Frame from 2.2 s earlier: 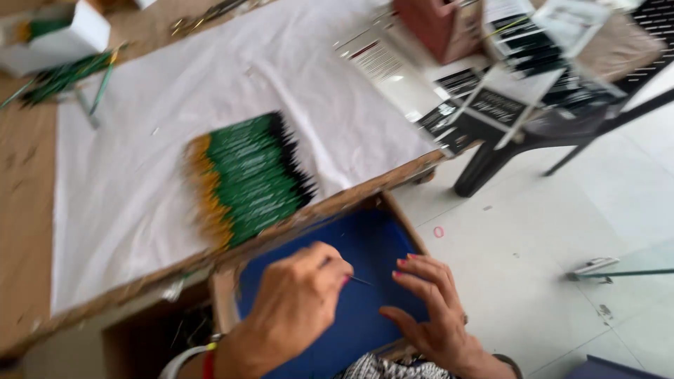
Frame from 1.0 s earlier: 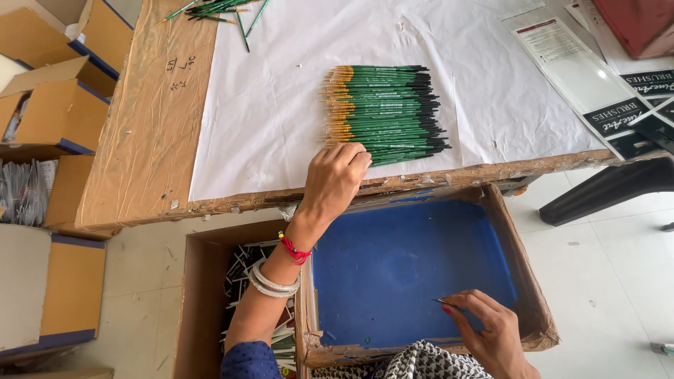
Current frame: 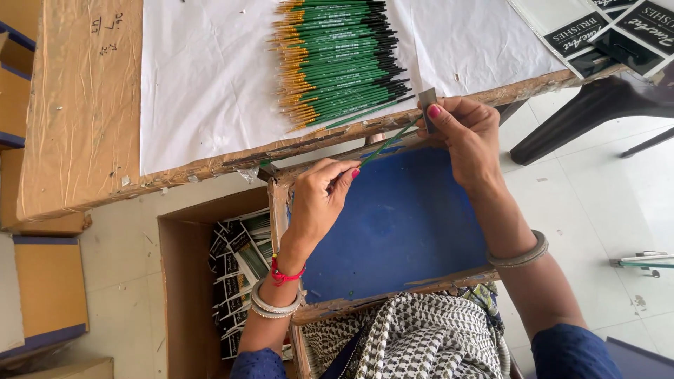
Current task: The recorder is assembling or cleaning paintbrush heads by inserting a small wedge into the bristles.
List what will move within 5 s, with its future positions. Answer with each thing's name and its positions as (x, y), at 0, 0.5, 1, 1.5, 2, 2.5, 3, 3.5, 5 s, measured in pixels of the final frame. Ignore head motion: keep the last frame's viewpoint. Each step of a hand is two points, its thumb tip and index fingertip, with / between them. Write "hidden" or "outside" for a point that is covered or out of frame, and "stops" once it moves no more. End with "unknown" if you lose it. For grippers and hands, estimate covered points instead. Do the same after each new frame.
small flat metal blade: (429, 106) (443, 128) (439, 169) (439, 191) (438, 200) (438, 202) (439, 202) (437, 202) (390, 139)
thin green paintbrush: (383, 146) (382, 135) (392, 137) (385, 143) (385, 142) (380, 140) (373, 133) (371, 136) (390, 116)
left hand: (357, 171)/(358, 161) (359, 169)/(360, 166) (366, 174)/(368, 171) (362, 176)/(360, 170) (358, 177)/(355, 171) (355, 175)/(352, 168) (349, 170)/(350, 164) (351, 171)/(349, 165) (375, 151)/(374, 151)
right hand: (433, 107)/(427, 110) (449, 132)/(445, 129) (445, 177)/(443, 169) (445, 200)/(443, 192) (444, 209)/(442, 201) (444, 210)/(441, 202) (444, 210)/(442, 203) (444, 210)/(441, 204) (398, 147)/(397, 146)

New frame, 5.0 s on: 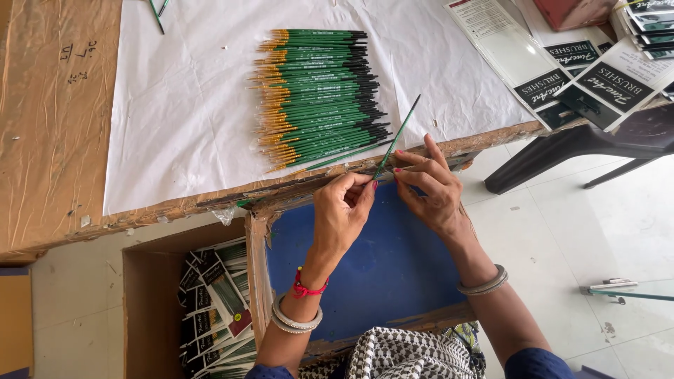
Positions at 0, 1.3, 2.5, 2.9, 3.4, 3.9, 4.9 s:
small flat metal blade: (390, 169) (388, 175) (391, 172) (387, 179) (491, 148) (479, 121) (449, 197)
thin green paintbrush: (392, 147) (394, 146) (396, 145) (393, 147) (393, 241) (365, 314) (365, 314)
thin green paintbrush: (345, 156) (345, 156) (345, 156) (345, 156) (345, 156) (376, 157) (403, 163)
left hand: (376, 182)/(374, 182) (378, 185)/(379, 182) (378, 188)/(379, 186) (377, 189)/(377, 186) (364, 241)/(362, 230) (332, 169)/(330, 165) (366, 191)/(366, 183)
right hand: (397, 177)/(397, 176) (398, 183)/(399, 179) (400, 181)/(400, 176) (397, 186)/(399, 182) (487, 153)/(490, 152) (485, 128)/(489, 129) (457, 206)/(456, 201)

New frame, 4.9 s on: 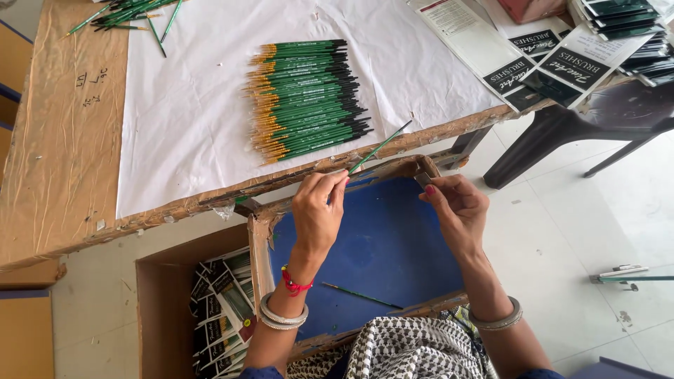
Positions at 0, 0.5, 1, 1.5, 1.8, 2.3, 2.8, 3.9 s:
small flat metal blade: (423, 181) (384, 164) (368, 159) hidden hidden hidden hidden (401, 144)
thin green paintbrush: (376, 151) (375, 148) (373, 145) (371, 145) (371, 146) (372, 144) (374, 144) (362, 173)
left hand: (346, 179)/(345, 171) (351, 174)/(345, 168) (352, 170)/(346, 167) (352, 169)/(346, 168) (353, 170)/(347, 168) (353, 170)/(347, 168) (354, 170)/(348, 167) (350, 191)/(345, 186)
right hand: (431, 189)/(430, 185) (394, 169)/(395, 164) (376, 166)/(380, 162) (374, 169)/(379, 168) (376, 166)/(378, 164) (375, 168)/(378, 166) (375, 167)/(378, 164) (403, 154)/(407, 154)

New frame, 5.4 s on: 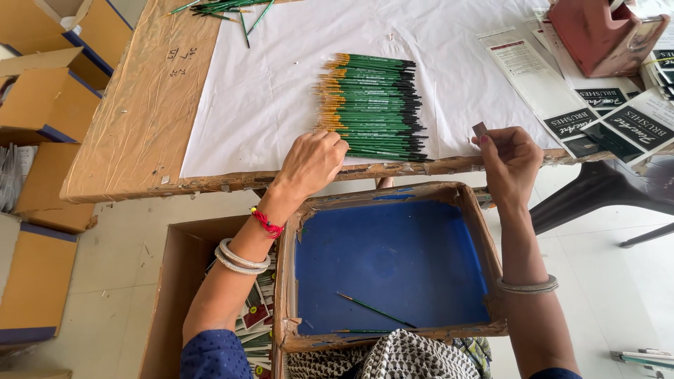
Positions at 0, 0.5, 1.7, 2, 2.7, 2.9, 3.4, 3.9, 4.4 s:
small flat metal blade: (480, 131) (489, 133) (473, 175) (457, 180) (458, 185) (460, 186) (428, 171) (440, 161) (421, 181)
thin green paintbrush: (384, 157) (451, 141) (458, 155) (453, 158) (447, 161) (446, 161) (445, 161) (444, 159) (440, 157)
left hand: (337, 154)/(336, 154) (402, 180)/(397, 176) (400, 191)/(400, 189) (398, 190)/(398, 191) (395, 190)/(392, 186) stops
right hand: (486, 137)/(485, 137) (492, 140)/(494, 141) (477, 182)/(478, 181) (464, 186)/(466, 185) (464, 193)/(465, 190) (466, 193)/(467, 190) (434, 177)/(437, 171) (438, 173)/(440, 166) (431, 179)/(434, 173)

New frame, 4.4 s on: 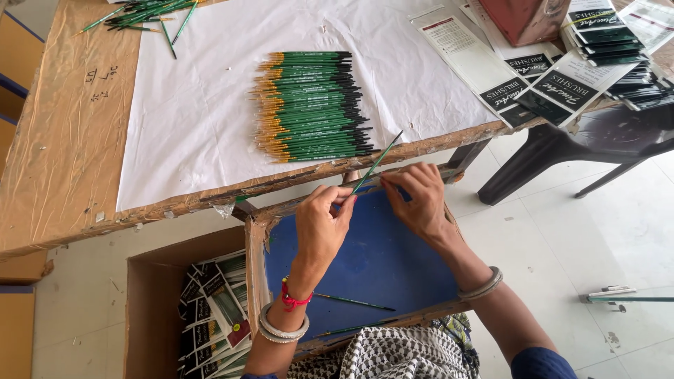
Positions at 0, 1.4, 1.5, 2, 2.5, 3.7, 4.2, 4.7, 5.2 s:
small flat metal blade: (379, 177) (436, 137) (430, 144) (441, 156) (441, 176) (463, 186) (500, 197) (501, 204) (477, 195)
thin green paintbrush: (374, 166) (369, 171) (367, 171) (364, 302) stops
thin green paintbrush: hidden hidden hidden hidden (338, 156) (373, 160) (224, 48) (174, 21) (174, 21)
thin green paintbrush: hidden hidden hidden hidden hidden hidden (340, 162) (342, 153) (385, 156)
left hand: (355, 196)/(351, 190) (347, 199)/(342, 195) (345, 197)/(341, 193) (299, 178)/(295, 166) (291, 163)/(288, 162) (326, 179)/(322, 174) (222, 75)/(211, 55) (296, 153)/(294, 156) (341, 173)/(338, 169)
right hand: (389, 174)/(391, 168) (441, 145)/(444, 140) (435, 152)/(436, 147) (446, 164)/(448, 158) (446, 183)/(448, 175) (468, 195)/(470, 187) (502, 202)/(503, 198) (502, 211)/(504, 208) (480, 202)/(483, 196)

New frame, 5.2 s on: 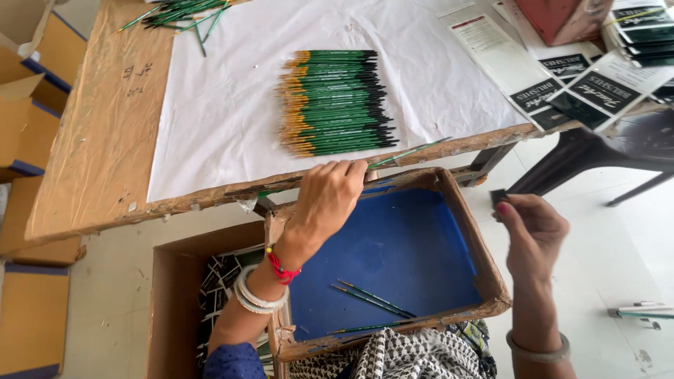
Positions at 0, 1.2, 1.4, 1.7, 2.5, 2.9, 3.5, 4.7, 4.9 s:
small flat metal blade: (499, 198) (409, 165) (405, 173) (410, 163) (405, 173) (419, 159) (443, 135) (447, 151) (443, 153)
thin green paintbrush: (403, 155) (402, 165) (402, 165) (403, 166) (402, 167) (401, 169) (426, 231) (313, 225) (313, 225)
left hand: (359, 171)/(356, 167) (387, 199)/(387, 193) (387, 201)/(388, 194) (388, 202)/(389, 195) (388, 202)/(388, 197) (387, 203)/(387, 196) (404, 256)/(404, 249) (394, 175)/(393, 169) (404, 176)/(406, 170)
right hand: (503, 206)/(506, 199) (419, 174)/(414, 165) (418, 182)/(410, 174) (420, 175)/(415, 166) (416, 183)/(411, 176) (423, 168)/(420, 160) (451, 141)/(448, 138) (457, 154)/(461, 138) (447, 160)/(449, 147)

